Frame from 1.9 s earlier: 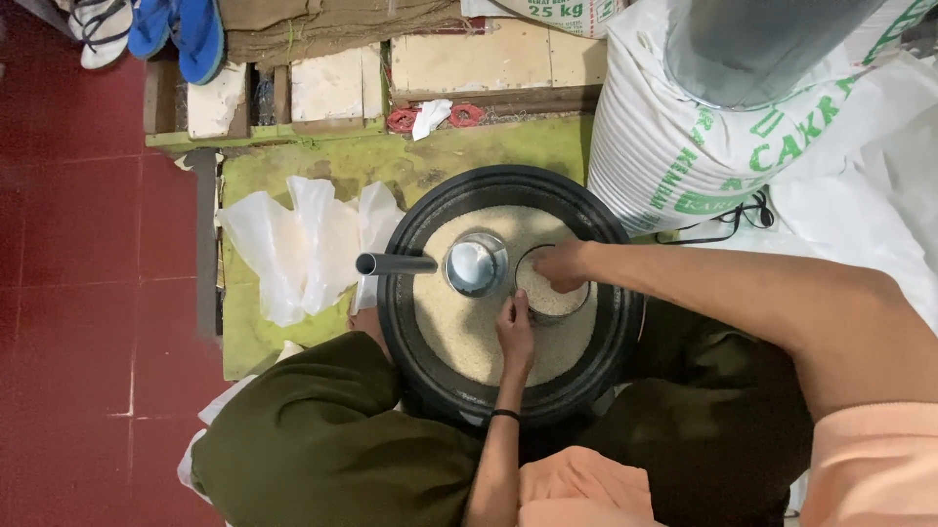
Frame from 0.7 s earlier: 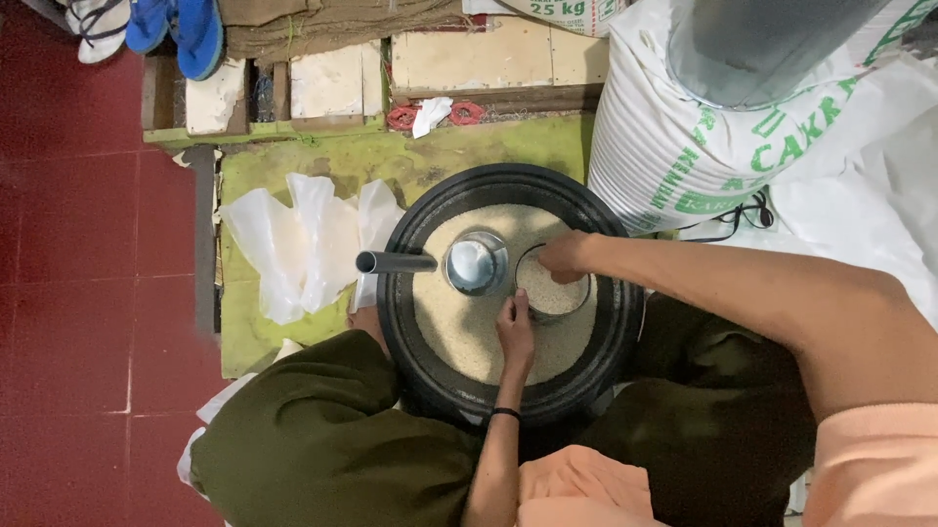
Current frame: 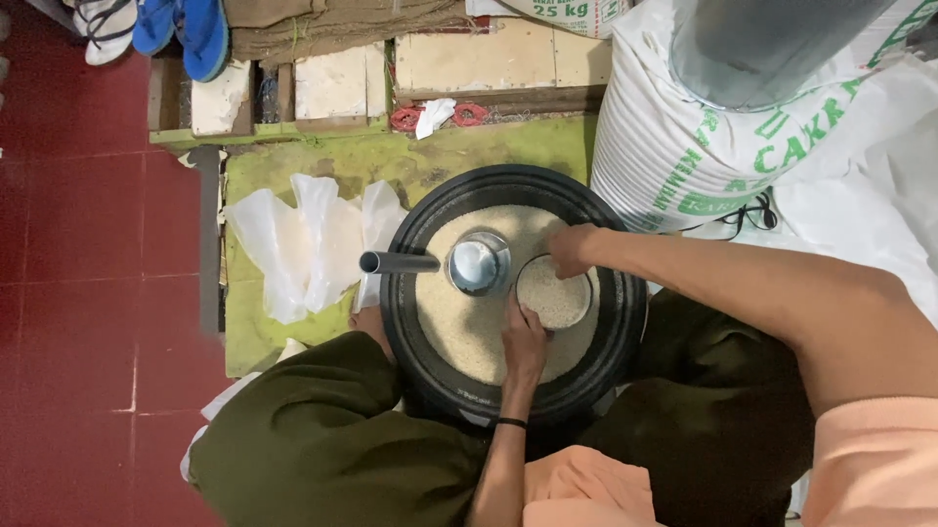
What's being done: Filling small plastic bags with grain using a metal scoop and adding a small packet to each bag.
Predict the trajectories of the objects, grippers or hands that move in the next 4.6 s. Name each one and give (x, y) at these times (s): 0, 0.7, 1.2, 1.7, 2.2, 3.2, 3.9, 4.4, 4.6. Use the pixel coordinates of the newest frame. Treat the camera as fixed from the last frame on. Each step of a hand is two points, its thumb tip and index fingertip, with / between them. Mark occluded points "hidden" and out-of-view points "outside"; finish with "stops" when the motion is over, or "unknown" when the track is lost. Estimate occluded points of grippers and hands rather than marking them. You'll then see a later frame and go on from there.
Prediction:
green and white patterned mug: (554, 291) (549, 303) (556, 257) (545, 245) (540, 246) (538, 249) stops
steel measuring cup: (478, 263) (478, 263) (482, 270) (514, 287) stops
left hand: (521, 307)/(513, 289) (502, 314)/(509, 314) (468, 292)/(447, 261) (492, 285)/(485, 272) (487, 292)/(482, 278) stops
right hand: (555, 269)/(565, 257) (574, 275)/(579, 271) (579, 233)/(586, 235) (557, 208)/(563, 211) (556, 211)/(545, 208) (540, 223)/(537, 215) (511, 222)/(514, 211) (515, 223)/(516, 210) (516, 229)/(514, 214)

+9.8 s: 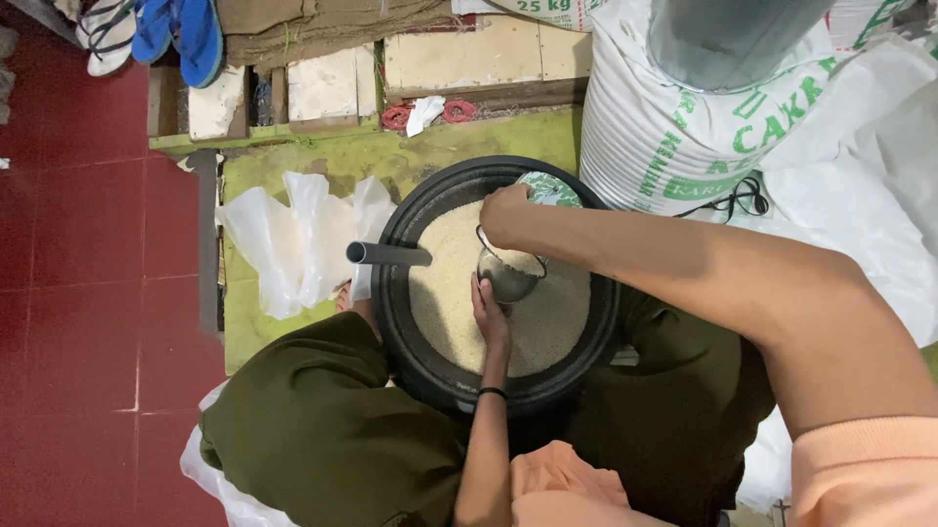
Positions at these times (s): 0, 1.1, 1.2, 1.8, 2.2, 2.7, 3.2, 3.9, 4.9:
green and white patterned mug: (520, 252) (528, 245) (530, 243) (529, 241) (528, 239) (528, 240) (528, 239) (533, 236) (537, 240)
left hand: (483, 276)/(472, 273) (494, 275)/(475, 270) (495, 276)/(474, 271) (496, 278)/(475, 272) (495, 280)/(473, 272) (494, 283)/(475, 274) (493, 282)/(473, 272) (346, 2)/(337, 16) (398, 268)/(370, 251)
right hand: (503, 230)/(508, 222) (528, 252)/(517, 220) (524, 254)/(524, 220) (524, 251)/(527, 218) (521, 246)/(537, 230) (517, 244)/(535, 230) (526, 245)/(530, 221) (529, 242)/(536, 222) (533, 241)/(526, 212)

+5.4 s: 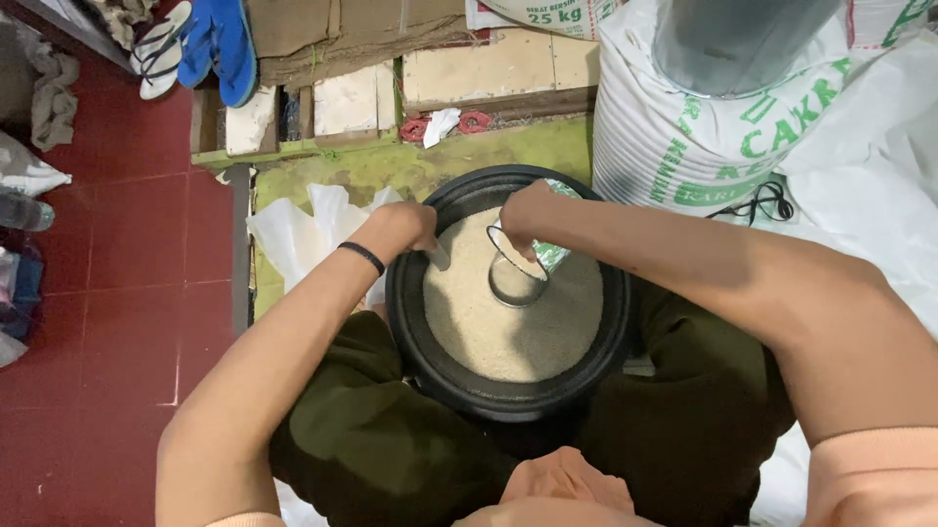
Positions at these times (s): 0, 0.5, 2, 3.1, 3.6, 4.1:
left hand: (433, 247)/(414, 239) (441, 236)/(420, 225) stops

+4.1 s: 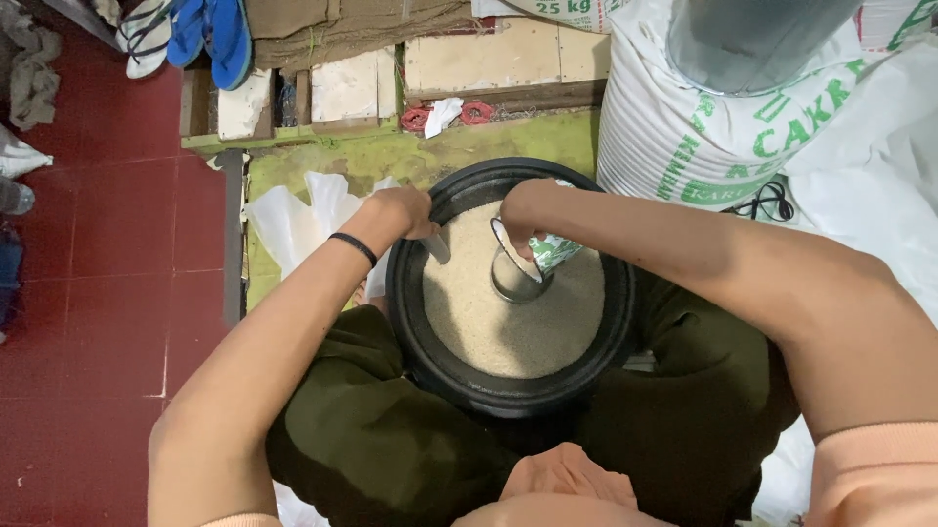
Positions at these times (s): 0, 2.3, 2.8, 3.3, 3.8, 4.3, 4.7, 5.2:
green and white patterned mug: (542, 249) (540, 242) (545, 239) (554, 239) (545, 233) (528, 249) (528, 234) (539, 234)
right hand: (527, 257)/(542, 243) (527, 247)/(540, 233) (532, 248)/(529, 212) (537, 240)/(544, 226) (532, 240)/(529, 213) (516, 259)/(528, 241) (511, 247)/(530, 221) (525, 255)/(529, 217)

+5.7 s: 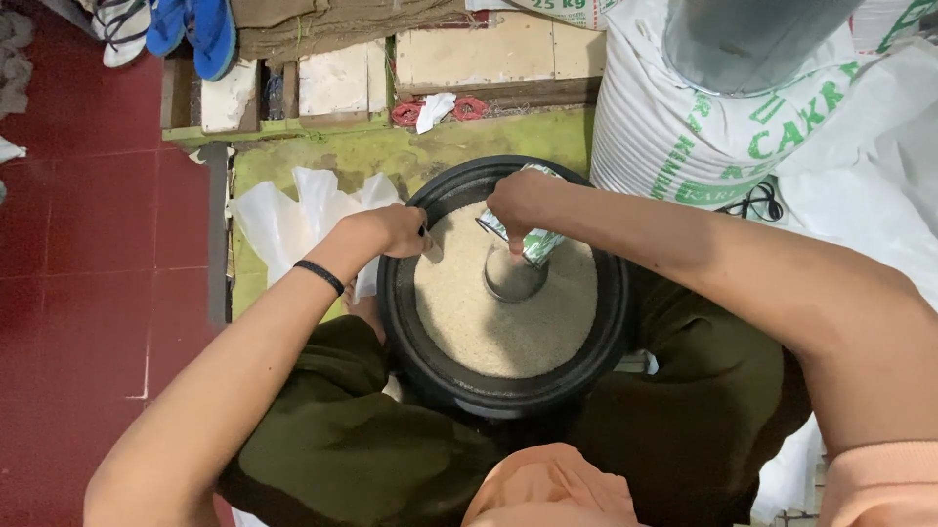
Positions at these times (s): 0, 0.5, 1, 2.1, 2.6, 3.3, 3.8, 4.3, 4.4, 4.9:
green and white patterned mug: (529, 237) (531, 234) (545, 230) (558, 242) (560, 246) (558, 242) (558, 247) stops
right hand: (513, 258)/(517, 219) (510, 247)/(526, 218) (523, 238)/(539, 218) (533, 254)/(555, 232) (535, 256)/(557, 235) (530, 254)/(553, 237) (534, 261)/(551, 241) stops

